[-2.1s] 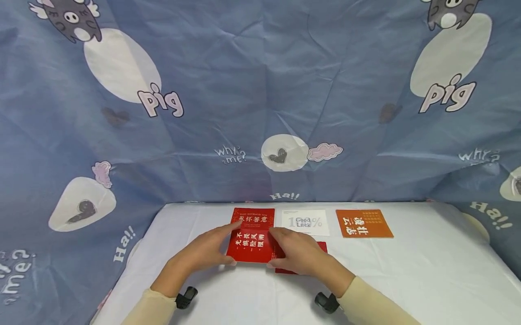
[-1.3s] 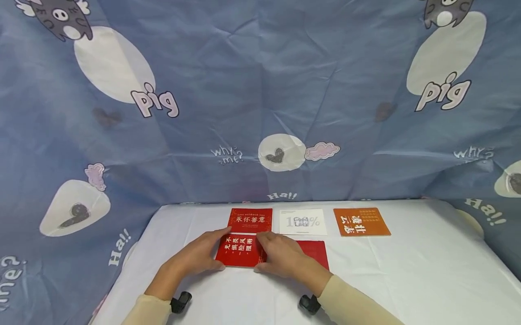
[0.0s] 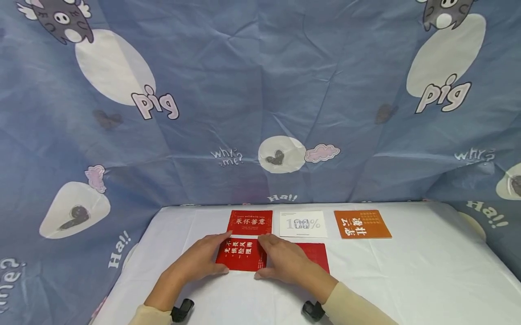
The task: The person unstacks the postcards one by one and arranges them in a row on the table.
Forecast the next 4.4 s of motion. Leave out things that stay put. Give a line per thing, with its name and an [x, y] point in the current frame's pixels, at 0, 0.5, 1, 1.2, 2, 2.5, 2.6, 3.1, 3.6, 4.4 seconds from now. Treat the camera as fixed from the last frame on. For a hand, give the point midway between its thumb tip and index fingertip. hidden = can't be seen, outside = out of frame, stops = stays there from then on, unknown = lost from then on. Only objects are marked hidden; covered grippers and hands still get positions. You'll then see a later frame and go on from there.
red postcard with small lettering: [302, 259] [302, 259] [302, 259] [302, 259] [301, 260] [302, 260] [301, 260] [302, 259] [308, 255] [342, 259]
left hand: [225, 251] [250, 241] [271, 245] [274, 248] [277, 259] [277, 259] [277, 259] [278, 257] [283, 253] [314, 256]
right hand: [252, 256] [269, 250] [291, 251] [301, 252] [314, 260] [314, 261] [314, 260] [314, 260] [322, 255] [355, 260]

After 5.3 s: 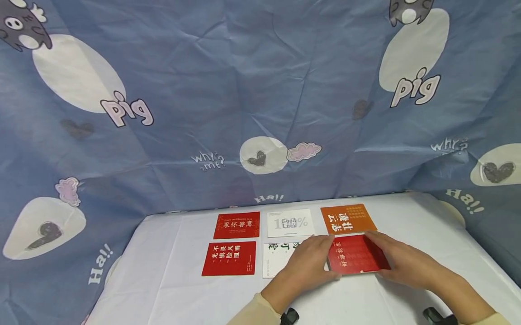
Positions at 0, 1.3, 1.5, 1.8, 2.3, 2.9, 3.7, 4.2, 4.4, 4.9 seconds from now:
left hand: [331, 254] [341, 255] [341, 256] [341, 258] [335, 253] [295, 253] [265, 258] [264, 257] [265, 257] [269, 258]
right hand: [364, 256] [370, 253] [371, 253] [371, 255] [364, 249] [322, 249] [301, 260] stops

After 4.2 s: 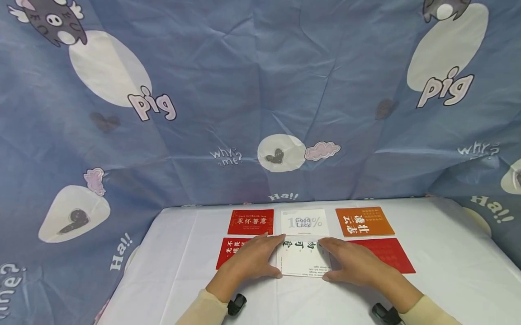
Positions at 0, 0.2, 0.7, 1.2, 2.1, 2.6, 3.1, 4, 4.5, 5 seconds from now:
white postcard with green calligraphy: [304, 258] [305, 258] [306, 257] [312, 256] [309, 253] [292, 257] [262, 274] [236, 297] [232, 299] [230, 299]
left hand: [277, 255] [278, 255] [282, 256] [288, 255] [285, 252] [265, 256] [237, 272] [210, 297] [206, 300] [211, 295]
right hand: [316, 259] [317, 259] [317, 257] [323, 256] [324, 254] [305, 259] [278, 275] [247, 304] [243, 304] [251, 300]

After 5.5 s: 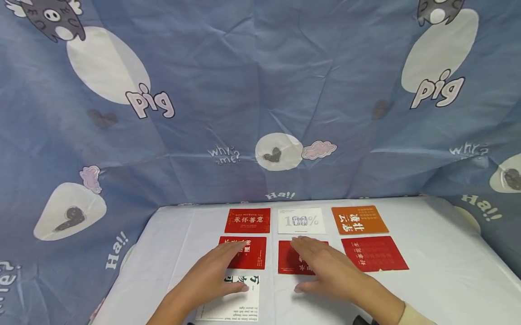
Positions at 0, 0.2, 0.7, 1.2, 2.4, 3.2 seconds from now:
left hand: [241, 265] [258, 258] [280, 256] [279, 254] [282, 250] unknown
right hand: [288, 265] [301, 259] [320, 259] [321, 259] stops

